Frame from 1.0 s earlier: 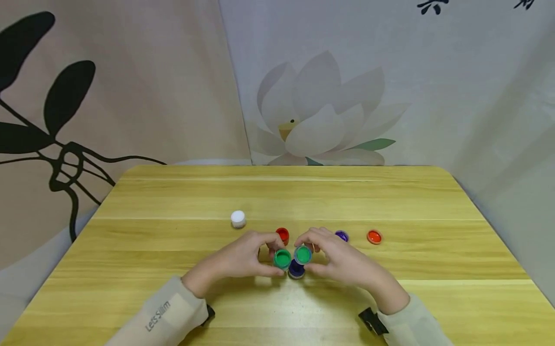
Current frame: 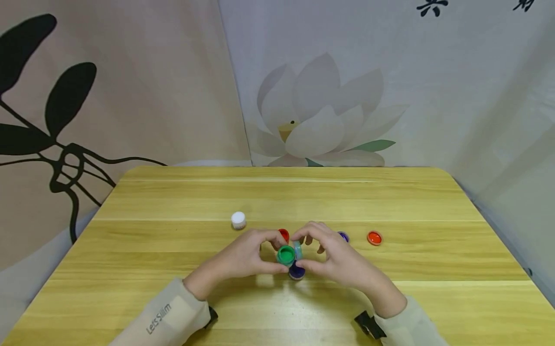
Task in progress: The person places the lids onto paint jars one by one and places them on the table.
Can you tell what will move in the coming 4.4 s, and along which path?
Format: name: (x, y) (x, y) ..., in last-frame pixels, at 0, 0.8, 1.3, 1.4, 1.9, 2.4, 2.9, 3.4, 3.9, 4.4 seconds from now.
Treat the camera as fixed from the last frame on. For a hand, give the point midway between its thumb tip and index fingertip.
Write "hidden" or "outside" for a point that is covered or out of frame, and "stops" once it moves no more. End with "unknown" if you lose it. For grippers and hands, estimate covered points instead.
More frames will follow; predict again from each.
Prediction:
green paint jar: (286, 257) (287, 261) (288, 262) (288, 261) (288, 259) (289, 261) (293, 249) (290, 252) (291, 254) (293, 243)
green jar lid: (297, 251) (293, 255) (292, 256) (292, 254) (290, 252) (292, 254) (295, 242) (292, 244) (293, 246) (295, 237)
left hand: (283, 262) (286, 264) (285, 265) (287, 264) (287, 261) (288, 262) (291, 250) (287, 254) (289, 256) (291, 244)
right hand: (288, 252) (283, 257) (282, 259) (282, 259) (284, 255) (286, 255) (289, 245) (291, 239) (289, 246) (290, 238)

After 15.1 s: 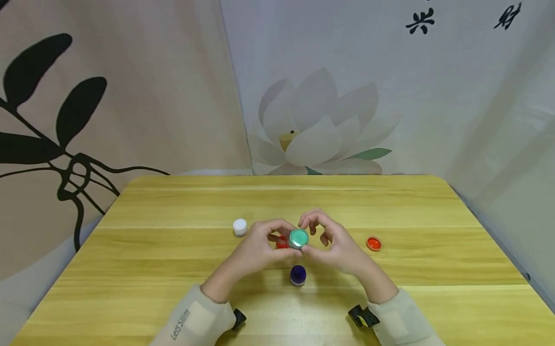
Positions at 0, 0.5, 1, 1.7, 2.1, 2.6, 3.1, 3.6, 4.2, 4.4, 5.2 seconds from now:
green paint jar: (297, 244) (294, 234) (297, 237) (295, 240) (293, 238) (272, 242) (240, 237) (224, 237) (222, 242) stops
green jar lid: (298, 237) (296, 227) (300, 231) (299, 236) (294, 234) (272, 235) (239, 231) (223, 232) (222, 236) stops
left hand: (296, 244) (292, 233) (296, 238) (296, 242) (292, 238) (271, 241) (238, 236) (221, 238) (220, 243) (220, 244) (213, 240)
right hand: (295, 239) (289, 228) (293, 232) (291, 237) (286, 233) (303, 217) (326, 215) (328, 229) (334, 243) (334, 245) (335, 250)

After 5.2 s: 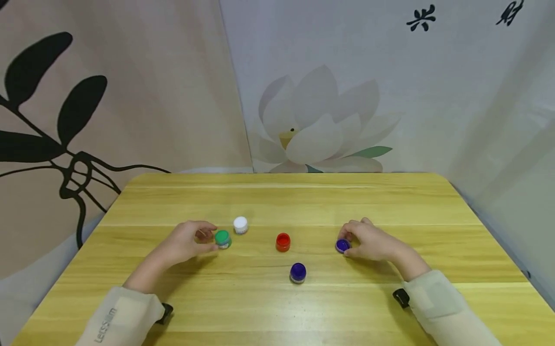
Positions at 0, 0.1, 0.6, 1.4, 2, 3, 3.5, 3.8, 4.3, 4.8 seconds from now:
purple paint jar: (297, 273) (297, 273) (297, 273) (297, 273) (298, 272) (296, 267) (298, 263) stops
purple jar lid: (343, 246) (342, 246) (342, 246) (341, 252) (336, 255) (321, 260) (316, 258) (314, 255) (308, 251) (304, 254)
left hand: (214, 238) (212, 236) (239, 247) (285, 269) (295, 274) (293, 272) (294, 269) (295, 267) stops
right hand: (336, 248) (336, 248) (336, 249) (335, 254) (329, 257) (313, 262) (308, 261) (306, 258) (300, 252) (294, 255)

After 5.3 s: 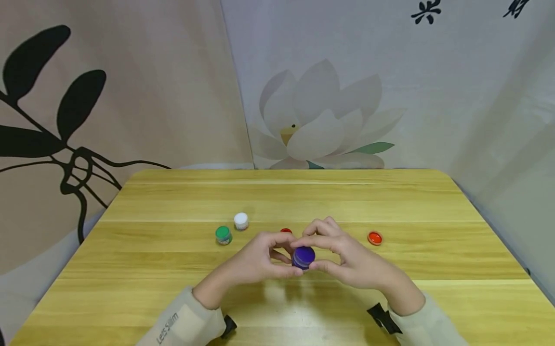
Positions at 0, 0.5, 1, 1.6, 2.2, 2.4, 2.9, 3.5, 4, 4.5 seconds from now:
purple paint jar: (300, 262) (302, 274) (302, 267) (301, 265) (301, 263) (300, 263) (301, 265) (302, 261) stops
purple jar lid: (304, 256) (304, 267) (305, 260) (303, 257) (302, 258) (302, 258) (303, 258) (304, 255) stops
left hand: (299, 261) (297, 273) (299, 266) (298, 265) (298, 264) (298, 264) (298, 264) (299, 262) stops
right hand: (293, 257) (295, 270) (295, 267) (301, 258) (296, 260) (296, 257) (296, 261) (297, 257) stops

